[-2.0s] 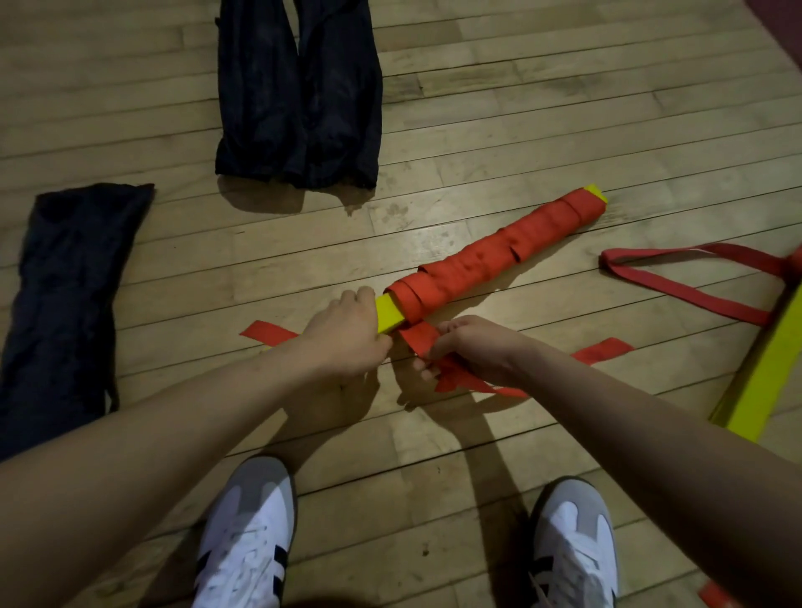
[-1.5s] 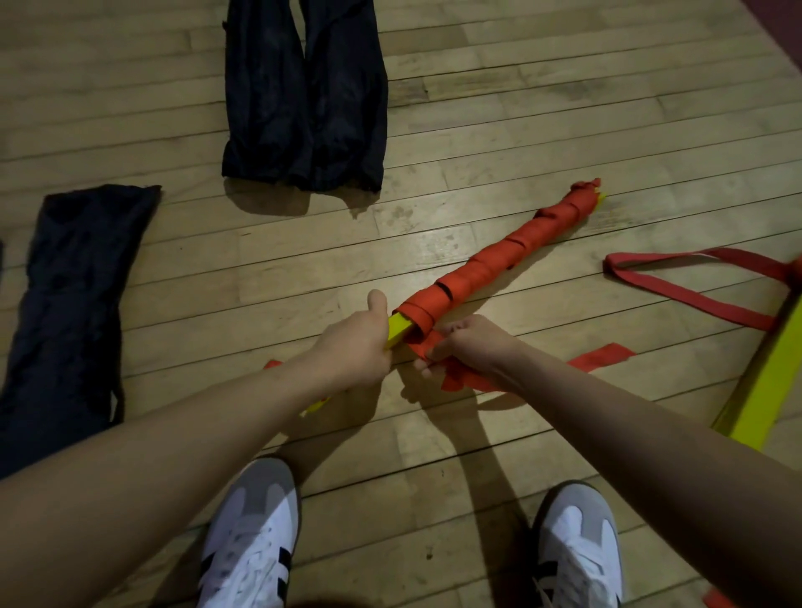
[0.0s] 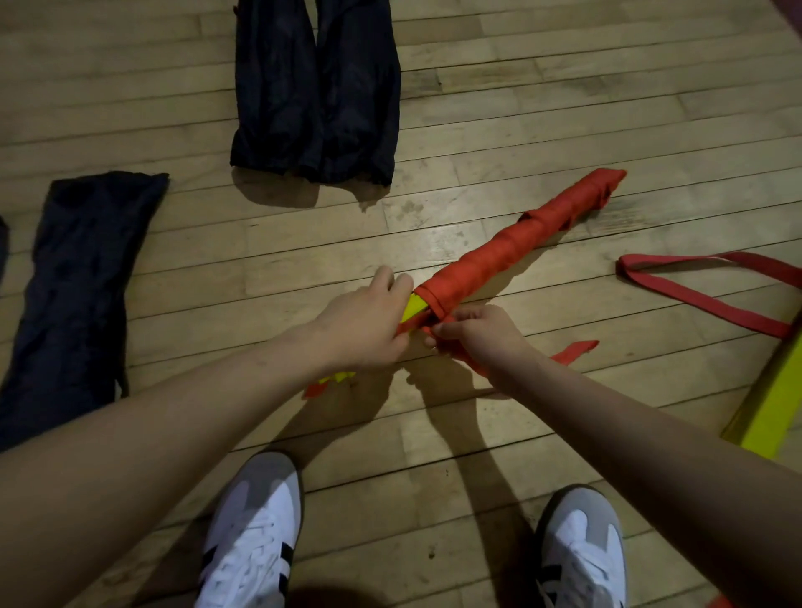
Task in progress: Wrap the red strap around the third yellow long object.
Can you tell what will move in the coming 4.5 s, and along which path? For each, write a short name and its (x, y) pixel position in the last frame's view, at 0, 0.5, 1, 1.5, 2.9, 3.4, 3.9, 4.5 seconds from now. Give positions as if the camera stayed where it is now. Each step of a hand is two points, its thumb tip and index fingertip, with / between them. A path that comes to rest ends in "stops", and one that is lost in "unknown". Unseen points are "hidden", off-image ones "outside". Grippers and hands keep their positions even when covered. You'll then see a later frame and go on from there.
yellow slat bundle wrapped in red strap: (474, 268) (463, 264) (466, 272) (475, 280) (443, 243) (447, 245) (453, 253) (465, 268)
left hand: (409, 329)/(401, 294) (397, 332)/(374, 301) (393, 344)/(379, 302) (376, 335)/(387, 289) (366, 316)/(362, 275) (382, 323)/(367, 270) (380, 325)/(350, 294) (355, 328)/(356, 283)
right hand: (434, 332)/(427, 331) (434, 334)/(424, 335) (421, 334)/(417, 343) (422, 336)/(419, 342) (410, 312)/(408, 326) (409, 309)/(407, 324) (410, 333)/(404, 345) (402, 329)/(402, 344)

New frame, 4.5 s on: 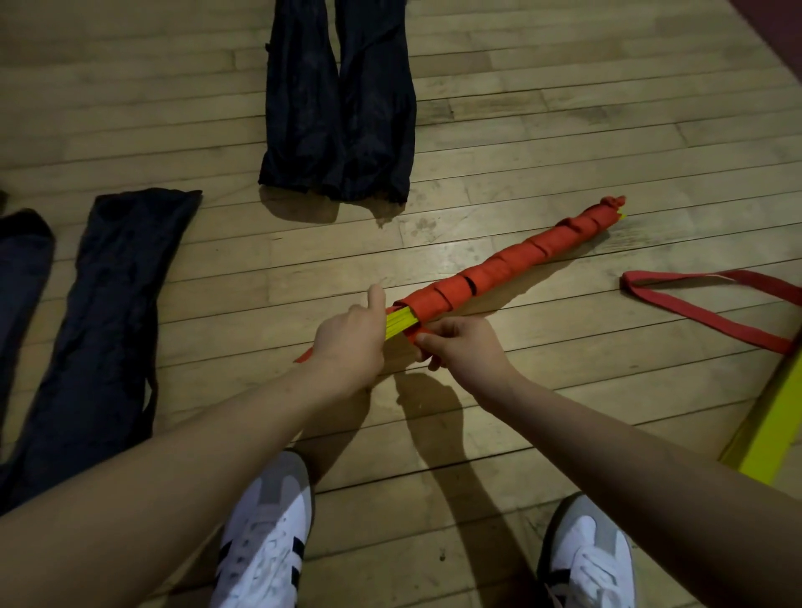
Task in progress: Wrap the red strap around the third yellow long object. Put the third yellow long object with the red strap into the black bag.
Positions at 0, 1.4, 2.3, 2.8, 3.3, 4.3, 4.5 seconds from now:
yellow slat bundle wrapped in red strap: (476, 280) (494, 263) stops
long black bag: (103, 341) (103, 341) (103, 341) (103, 361) (191, 321) (221, 231) (222, 238)
left hand: (372, 334)/(374, 292) (375, 289)/(364, 268) (167, 335)/(163, 334) (153, 386)/(116, 373) (200, 328)/(189, 321) (236, 300)/(231, 291) (253, 353)/(238, 339)
right hand: (417, 335)/(417, 349) (393, 283)/(405, 288) (185, 306)/(177, 294) (175, 338)/(161, 332) (234, 317)/(228, 311) (281, 342)/(248, 313) (273, 338)/(255, 325)

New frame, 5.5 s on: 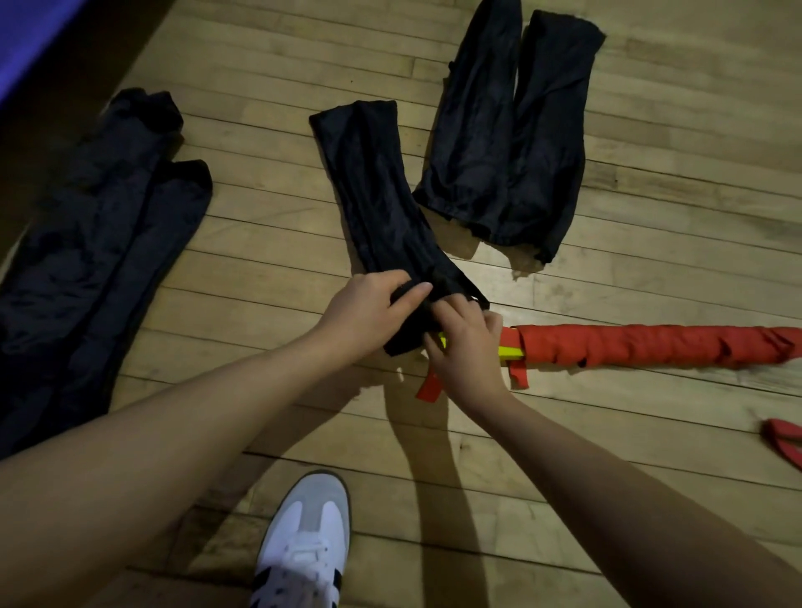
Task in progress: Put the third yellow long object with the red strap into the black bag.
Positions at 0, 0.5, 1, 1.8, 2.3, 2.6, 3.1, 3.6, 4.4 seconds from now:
yellow slat bundle wrapped in red strap: (614, 346) (614, 346) (614, 346) (614, 346) (614, 346) (619, 346) (637, 402) (643, 441) (552, 399)
long black bag: (388, 232) (385, 243) (388, 278) (394, 274) (400, 276) (404, 270) (405, 279) (407, 249) (399, 216)
left hand: (427, 281)/(407, 309) (413, 327)/(395, 322) (436, 375)/(423, 340) (447, 366)/(465, 347) (434, 374)/(452, 366) (446, 377)/(444, 379) (434, 385)/(433, 384) (438, 322)/(467, 294) (444, 314)/(472, 264)
right hand: (425, 332)/(425, 310) (496, 325)/(481, 300) (455, 370)/(446, 331) (493, 368)/(481, 351) (504, 368)/(501, 310) (503, 365)/(506, 327) (521, 384)/(518, 340) (520, 404)/(533, 358) (446, 346)/(481, 324)

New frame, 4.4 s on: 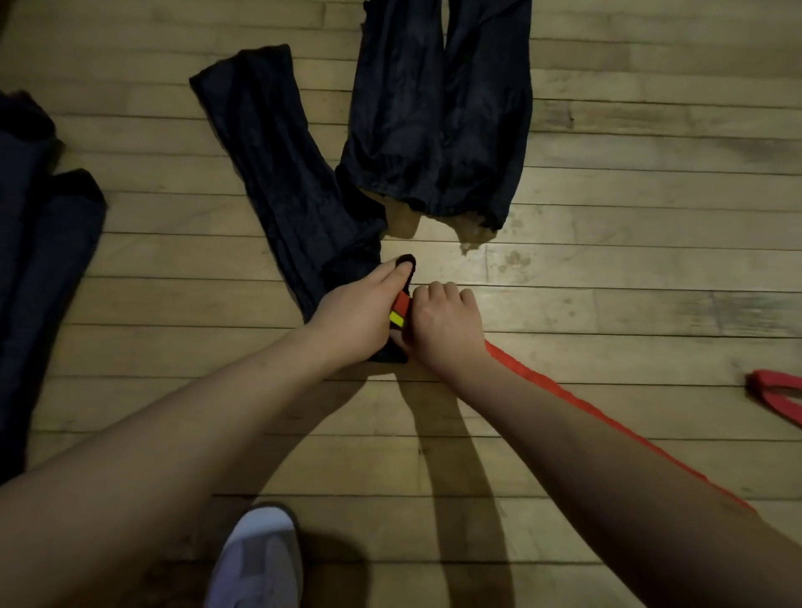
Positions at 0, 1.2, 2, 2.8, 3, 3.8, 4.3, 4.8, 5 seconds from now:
yellow slat bundle wrapped in red strap: (526, 372) (506, 367) (439, 338) (429, 335) (411, 329) (378, 329) (391, 344) (362, 370) (362, 370)
long black bag: (301, 207) (287, 197) (288, 211) (280, 191) (271, 185) (265, 178) (274, 182) (261, 195) (260, 192)
left hand: (382, 309)/(406, 247) (388, 313)/(415, 247) (392, 327)/(434, 271) (386, 319)/(416, 270) (367, 307)/(393, 257) (341, 297)/(350, 292) (376, 309)/(383, 302) (363, 370)/(340, 331) (384, 402)/(335, 314)
right hand: (393, 342)/(429, 312) (393, 339)/(432, 301) (421, 351)/(449, 314) (439, 379)/(478, 351) (423, 383)/(458, 359) (362, 321)/(410, 298) (382, 387)/(421, 369) (361, 338)/(379, 286) (377, 321)/(356, 303)

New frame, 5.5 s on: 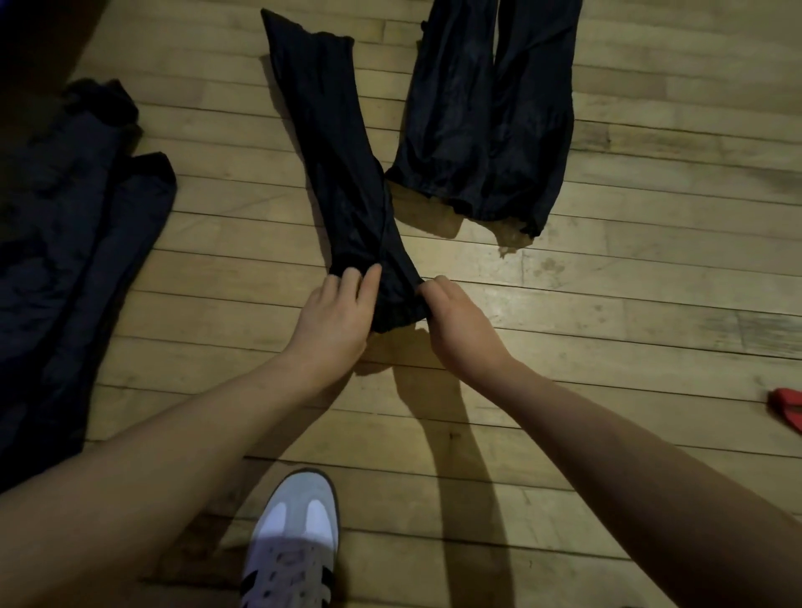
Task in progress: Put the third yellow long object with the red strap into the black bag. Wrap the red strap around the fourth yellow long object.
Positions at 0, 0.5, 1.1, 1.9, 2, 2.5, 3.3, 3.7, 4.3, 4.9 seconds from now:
long black bag: (347, 176) (376, 101) (393, 84) (390, 75) stops
yellow slat bundle with loose red strap: hidden hidden hidden outside outside outside outside (669, 404) (540, 367) (478, 362)
left hand: (354, 323)/(369, 259) (355, 218)/(379, 178) (372, 196)/(375, 179) (704, 316)/(691, 315) (751, 354)/(735, 354) outside (798, 429)/outside (618, 367)/(627, 363) (499, 357)/(518, 334) (425, 400)/(461, 353)
right hand: (429, 308)/(415, 297) (440, 215)/(425, 195) (428, 220)/(426, 190) (764, 383)/(745, 364) outside/(793, 405) outside (766, 493)/(796, 488) (618, 443)/(638, 411) (574, 358)/(572, 345) (533, 360)/(534, 313)

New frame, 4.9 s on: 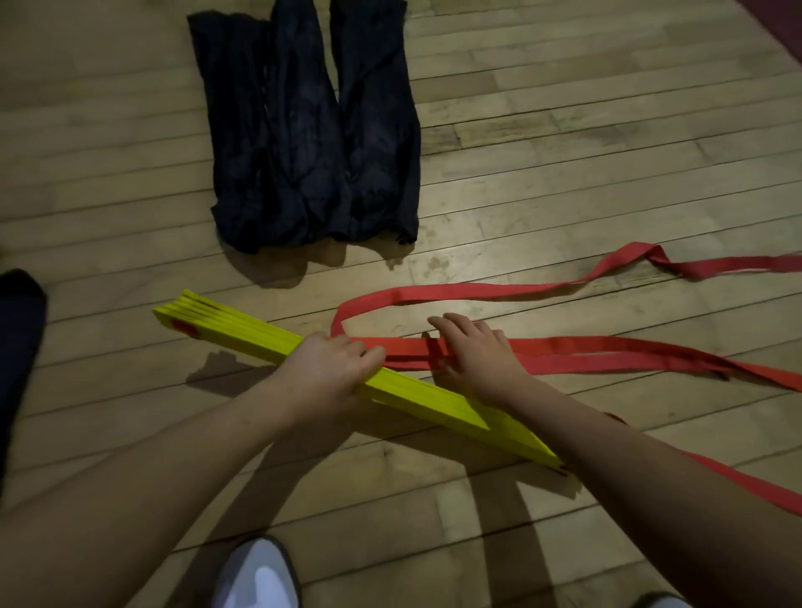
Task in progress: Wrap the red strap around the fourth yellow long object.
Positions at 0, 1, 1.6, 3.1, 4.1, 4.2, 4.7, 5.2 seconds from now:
yellow slat bundle with loose red strap: (363, 379) (342, 395) (363, 400) (317, 401) (299, 407) (298, 406) (310, 397) (313, 394)
left hand: (345, 427)/(363, 372) (338, 395)/(346, 357) (373, 411)/(362, 365) (428, 394)/(450, 350) (454, 394)/(446, 338) (459, 397)/(450, 341) (489, 396)/(473, 345) (471, 389)/(468, 337)
right hand: (438, 355)/(429, 311) (428, 363)/(427, 353) (478, 381)/(457, 363) (515, 374)/(514, 358) (502, 352)/(516, 361) (505, 357)/(521, 365) (511, 357)/(529, 365) (504, 347)/(502, 319)

